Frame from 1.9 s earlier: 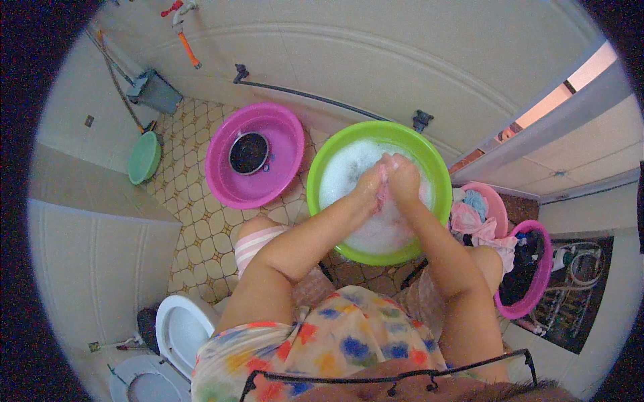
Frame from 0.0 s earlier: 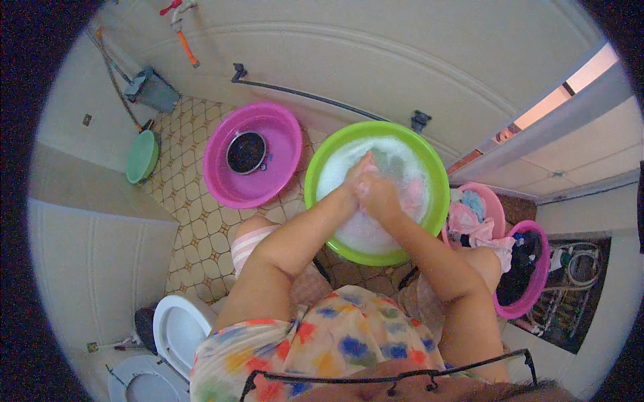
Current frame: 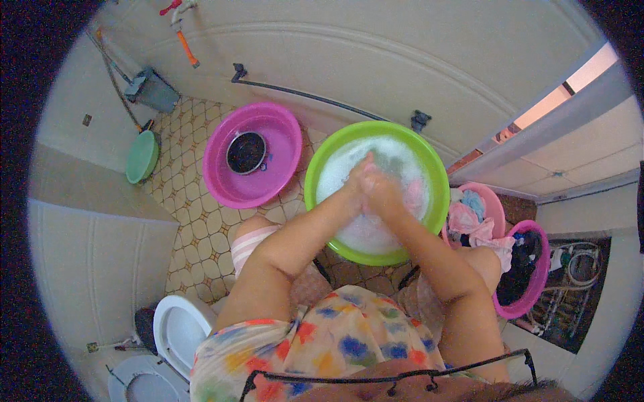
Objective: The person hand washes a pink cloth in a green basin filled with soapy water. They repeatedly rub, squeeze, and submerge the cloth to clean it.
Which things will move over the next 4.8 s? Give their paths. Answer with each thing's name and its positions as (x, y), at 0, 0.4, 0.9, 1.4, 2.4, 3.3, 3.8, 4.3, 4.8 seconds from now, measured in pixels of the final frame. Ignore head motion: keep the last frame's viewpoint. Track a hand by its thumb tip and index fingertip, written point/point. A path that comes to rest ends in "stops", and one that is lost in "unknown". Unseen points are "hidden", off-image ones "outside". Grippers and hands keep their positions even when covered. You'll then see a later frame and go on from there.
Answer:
pink cloth: (394, 189) (386, 190) (376, 195) (372, 190) (381, 189) (388, 194) (374, 189) (386, 188) (381, 193)
left hand: (375, 155)/(391, 163) (374, 156)/(386, 165) (373, 155)/(386, 163) (357, 155)/(360, 150) (369, 154)/(372, 153) (372, 158)/(383, 168) (361, 156)/(363, 149) (364, 151)/(377, 155) (366, 154)/(377, 156)
right hand: (363, 179)/(368, 181) (370, 165)/(375, 174) (368, 167)/(373, 171) (378, 176)/(386, 168) (390, 158)/(394, 157) (363, 182)/(369, 180) (378, 178)/(386, 170) (356, 184)/(360, 178) (386, 161)/(392, 160)

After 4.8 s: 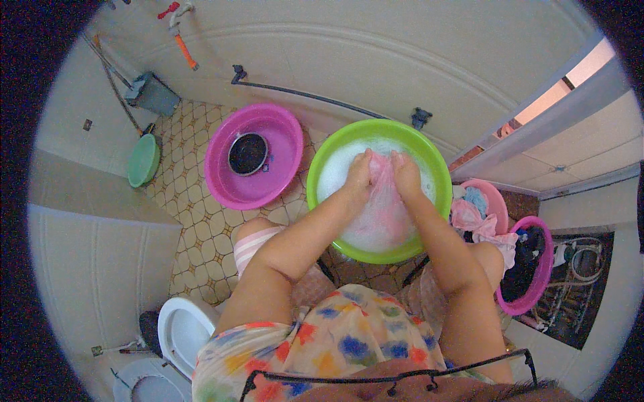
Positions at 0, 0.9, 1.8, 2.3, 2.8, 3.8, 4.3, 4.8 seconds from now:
pink cloth: (382, 191) (383, 197) (387, 185) (379, 188) (374, 183) (385, 177) (379, 182) (393, 178)
left hand: (367, 153)/(378, 154) (379, 153)/(391, 160) (362, 169)/(367, 148) (373, 164)/(380, 161) (349, 148)/(350, 147) (371, 154)/(384, 157) (369, 145)/(384, 152) (369, 168)/(370, 157)
right hand: (387, 160)/(393, 158) (368, 181)/(374, 179) (405, 174)/(406, 166) (386, 206)/(383, 195) (392, 183)/(386, 183) (357, 187)/(359, 185) (393, 153)/(385, 159) (415, 162)/(414, 155)

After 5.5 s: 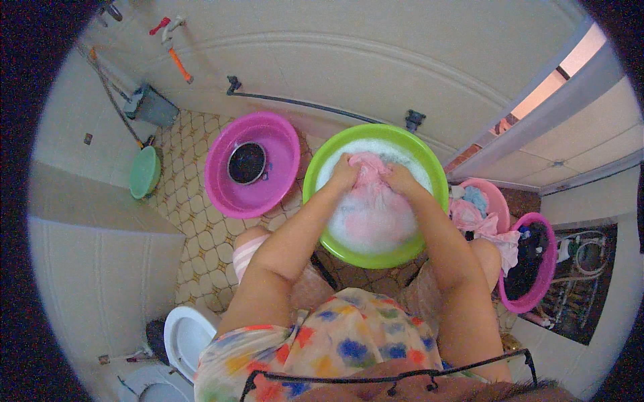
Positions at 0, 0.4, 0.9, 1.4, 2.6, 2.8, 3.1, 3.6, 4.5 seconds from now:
pink cloth: (372, 187) (382, 184) (377, 200) (385, 194) (378, 197) (375, 197) (388, 192) (389, 184) (368, 188)
left hand: (358, 161)/(355, 158) (368, 151)/(385, 158) (379, 161)/(394, 167) (378, 160)/(394, 166) (372, 157)/(392, 162) (376, 151)/(397, 162) (383, 160)/(399, 167) (390, 182)/(386, 170) (354, 160)/(360, 154)
right hand: (382, 170)/(386, 166) (360, 180)/(364, 183) (371, 169)/(379, 166) (385, 161)/(389, 159) (371, 169)/(374, 166) (371, 164)/(378, 164) (387, 160)/(393, 164) (397, 153)/(393, 157) (388, 210)/(385, 199)

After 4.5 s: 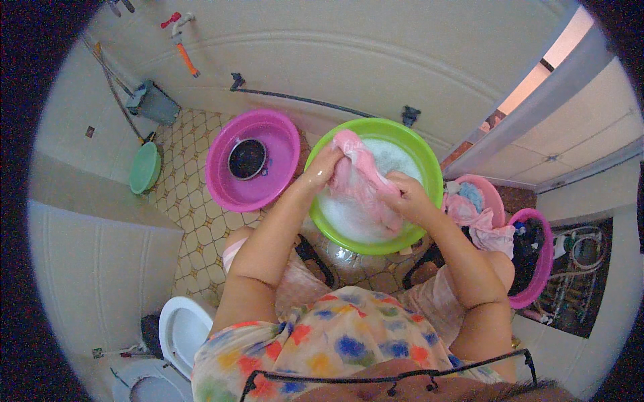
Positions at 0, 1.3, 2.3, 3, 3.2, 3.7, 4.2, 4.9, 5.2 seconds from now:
pink cloth: (362, 177) (376, 172) (370, 180) (374, 183) (373, 188) (371, 174) (373, 182) (370, 171) (375, 184)
left hand: (349, 150)/(355, 146) (382, 161)/(385, 169) (365, 157)/(373, 160) (366, 166)/(363, 155) (359, 159)/(359, 154) (368, 158)/(372, 159) (366, 162)/(364, 150) (366, 157)/(376, 156) (368, 157)/(379, 160)
right hand: (382, 197)/(379, 187) (359, 184)/(361, 183) (359, 177)/(360, 173) (387, 169)/(391, 167) (387, 172)/(391, 165) (354, 183)/(358, 181) (385, 167)/(391, 167) (356, 186)/(359, 182) (388, 164)/(385, 166)

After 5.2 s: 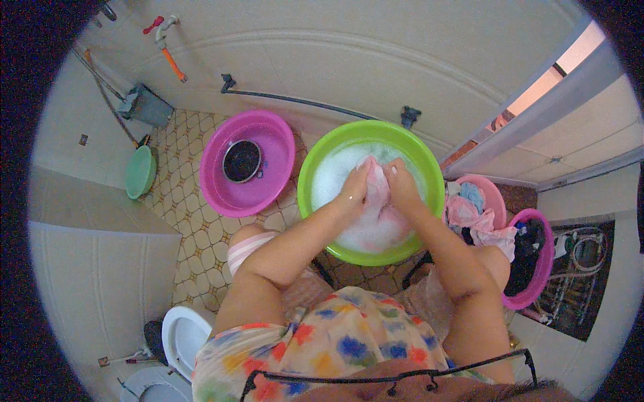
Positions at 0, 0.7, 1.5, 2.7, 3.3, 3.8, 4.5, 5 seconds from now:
left hand: (369, 161)/(380, 164) (341, 158)/(352, 141) (356, 178)/(355, 176) (348, 154)/(355, 153) (351, 162)/(349, 146) (365, 158)/(374, 158) (385, 160)/(397, 171) (371, 156)/(387, 165)
right hand: (389, 169)/(386, 170) (396, 183)/(390, 189) (419, 179)/(427, 167) (390, 199)/(386, 200) (401, 168)/(398, 162) (384, 166)/(387, 163) (371, 176)/(374, 174) (372, 167)/(379, 170)

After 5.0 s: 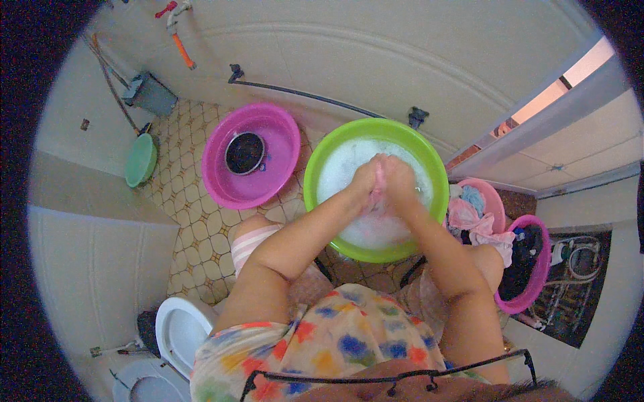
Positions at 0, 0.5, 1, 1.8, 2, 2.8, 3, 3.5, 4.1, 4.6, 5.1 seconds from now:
pink cloth: (378, 189) (378, 186) (382, 182) (373, 188) (377, 189) (379, 183) (373, 178) (393, 184) (379, 179) (374, 190) (381, 175)
left hand: (377, 155)/(392, 165) (378, 164)/(382, 160) (373, 153)/(386, 159) (364, 158)/(370, 157) (371, 158)/(375, 152) (360, 142)/(372, 153) (345, 144)/(353, 144) (381, 183)/(386, 173) (357, 158)/(359, 147) (367, 167)/(374, 159) (374, 159)/(386, 158)
right hand: (377, 165)/(384, 169) (383, 169)/(391, 166) (364, 186)/(365, 182) (377, 183)/(383, 180) (383, 170)/(390, 161) (398, 166)/(398, 170) (405, 165)/(408, 167) (409, 169)/(412, 158) (404, 171)/(411, 162) (390, 184)/(389, 175) (362, 184)/(364, 182)

